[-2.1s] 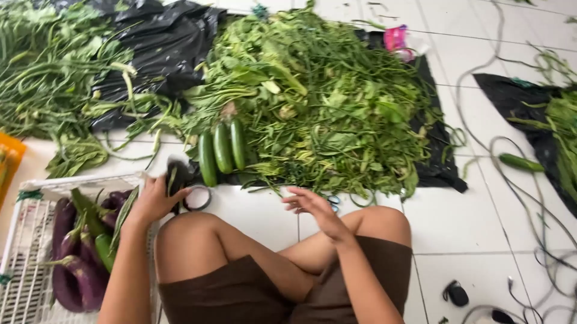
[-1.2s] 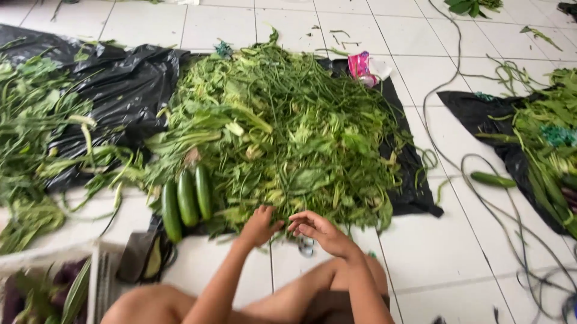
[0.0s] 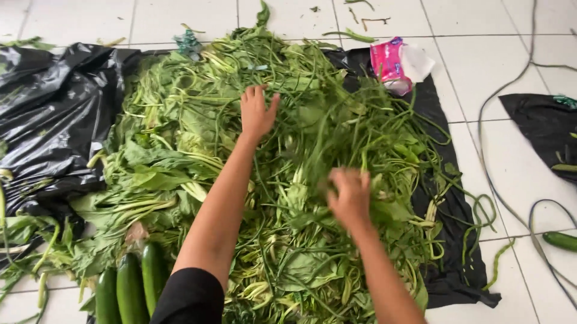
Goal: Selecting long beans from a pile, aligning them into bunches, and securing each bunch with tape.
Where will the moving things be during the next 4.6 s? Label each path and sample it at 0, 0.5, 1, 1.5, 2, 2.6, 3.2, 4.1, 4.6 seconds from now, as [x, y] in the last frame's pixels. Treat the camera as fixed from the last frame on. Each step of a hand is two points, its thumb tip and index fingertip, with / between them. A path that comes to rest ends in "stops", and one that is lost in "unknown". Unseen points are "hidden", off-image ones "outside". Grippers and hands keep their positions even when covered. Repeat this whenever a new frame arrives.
loose heap of long beans: [334, 148] [321, 183] [306, 197] [297, 212] [268, 219] stops
left hand: [278, 96]/[266, 87] [298, 98]/[277, 88] [274, 155]/[264, 148] [263, 260]/[262, 256] [344, 264]/[324, 223] [334, 268]/[316, 231] [331, 262]/[314, 226] [326, 261]/[310, 226] [324, 256]/[308, 223]
right hand: [330, 189]/[331, 176] [303, 265]/[304, 243] [296, 257]/[303, 248] [283, 308]/[282, 277] [362, 180]/[360, 177] [368, 97]/[383, 87] [369, 110]/[374, 104] [351, 125]/[355, 110] [346, 117]/[353, 104]

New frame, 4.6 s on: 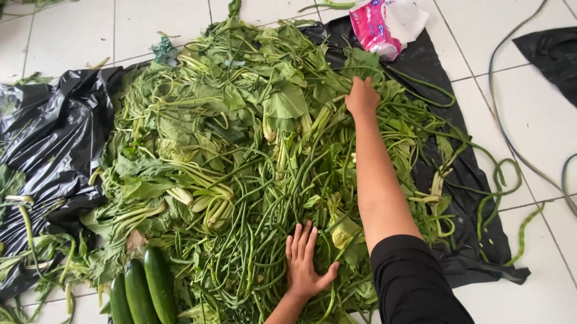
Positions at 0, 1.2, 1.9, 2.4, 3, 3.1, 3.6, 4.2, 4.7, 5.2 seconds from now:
loose heap of long beans: [261, 229] [286, 226] [302, 226] [308, 239] [280, 210] stops
left hand: [337, 262]/[314, 229] [272, 297]/[257, 289] [324, 295]/[318, 271] [356, 187]/[352, 177] [379, 120]/[360, 112] [380, 121]/[356, 116] [396, 123]/[368, 117] [400, 116]/[380, 102] [392, 200]/[395, 181] [399, 282]/[401, 262]
right hand: [350, 98]/[356, 81] [271, 285]/[273, 273] [402, 196]/[401, 189] [385, 191]/[386, 195] outside outside [468, 95]/[466, 99] [467, 88]/[473, 82] [372, 290]/[369, 275] [495, 192]/[509, 186]

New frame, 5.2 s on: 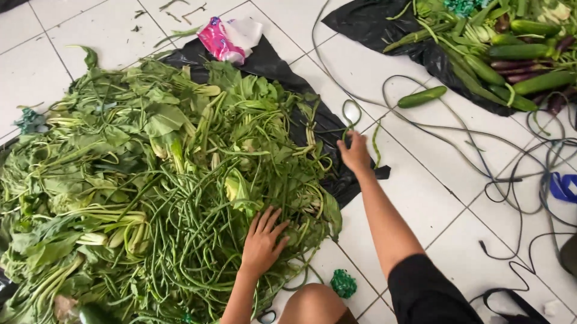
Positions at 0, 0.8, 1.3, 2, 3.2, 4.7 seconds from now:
small round black cap: [447, 288] [447, 288] [447, 288] [447, 288] [447, 288] outside
left hand: [288, 237]/[286, 221] [275, 241]/[278, 222] [248, 315]/[240, 300] outside outside outside
right hand: [339, 141]/[348, 134] [345, 136]/[348, 137] [237, 253]/[240, 243] outside outside outside

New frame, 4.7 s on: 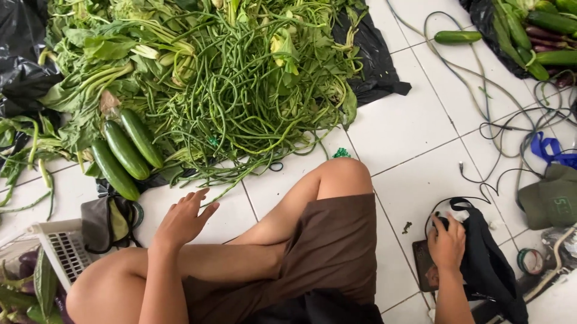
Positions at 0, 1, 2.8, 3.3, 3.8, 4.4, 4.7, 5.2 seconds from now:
bunch of long beans: hidden hidden hidden hidden [231, 175] [231, 142] [239, 141] [135, 162]
green tape roll: [134, 214] [134, 214] [88, 187] hidden hidden [234, 198] [229, 198] [217, 200]
small round black cap: [441, 222] [446, 244] stops
black waist bag: [491, 261] [480, 248] hidden [396, 279] stops
left hand: [215, 206]/[205, 191] [218, 203]/[205, 188] [104, 182]/[92, 180] [162, 204]/[159, 199] [187, 207]/[187, 200] [235, 190]/[229, 191] [228, 187]/[206, 148] [118, 158]/[140, 158]
right hand: [434, 232]/[433, 218] [493, 251]/[500, 256] [420, 191]/[454, 184] [243, 185]/[238, 174] [254, 169]/[254, 168] [240, 134]/[245, 129] [247, 135]/[251, 130] [249, 166]/[247, 161]

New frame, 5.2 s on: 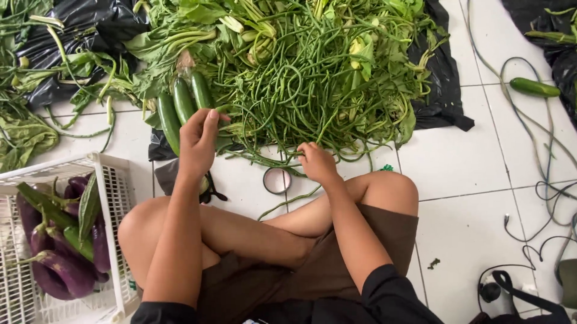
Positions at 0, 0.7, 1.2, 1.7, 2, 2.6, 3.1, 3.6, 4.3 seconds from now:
bunch of long beans: [225, 121] [221, 124] [269, 168] [261, 134] [232, 119] [266, 139] [230, 128] [215, 111] [275, 145]
left hand: [214, 113]/[229, 119] [207, 112]/[225, 114] [275, 146]/[278, 149] [252, 137]/[252, 143] [216, 123]/[231, 126] [252, 135]/[259, 154] [226, 134]/[235, 131] [211, 119]/[219, 109] [275, 151]/[283, 146]
right hand: [301, 158]/[299, 152] [288, 142]/[283, 138] [270, 173]/[270, 156] [299, 146]/[301, 130] [313, 135]/[315, 125] [289, 145]/[277, 132] [314, 129]/[320, 124] [317, 141]/[314, 135] [274, 154]/[274, 136]

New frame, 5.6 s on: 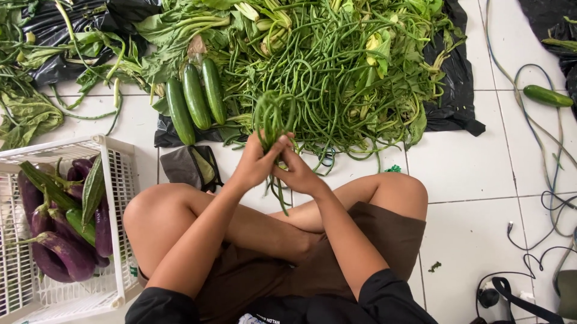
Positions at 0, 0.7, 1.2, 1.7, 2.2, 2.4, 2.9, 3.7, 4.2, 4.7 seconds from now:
bunch of long beans: [271, 135] [243, 135] [248, 133] [256, 142] [263, 143] [270, 147] [256, 144] [267, 146] [268, 145] [270, 151]
green tape roll: hidden [281, 175] [294, 152] [288, 144] [291, 144] [299, 143] [295, 146] [295, 139] [296, 146] [305, 155]
left hand: [288, 142]/[290, 148] [261, 135]/[254, 153] [267, 130]/[272, 150] [278, 146]/[281, 142] [291, 154]/[288, 146] [293, 159]/[289, 157] [273, 140]/[283, 143] [294, 161]/[289, 155] [292, 157]/[288, 154] [279, 148]/[287, 151]
right hand: [266, 168]/[264, 159] [280, 190]/[284, 185] [300, 165]/[302, 161] [290, 167]/[288, 159] [286, 170]/[287, 155] [292, 166]/[295, 150] [292, 169]/[295, 162] [300, 152]/[296, 159] [297, 151]/[290, 158] [327, 139]/[325, 151]

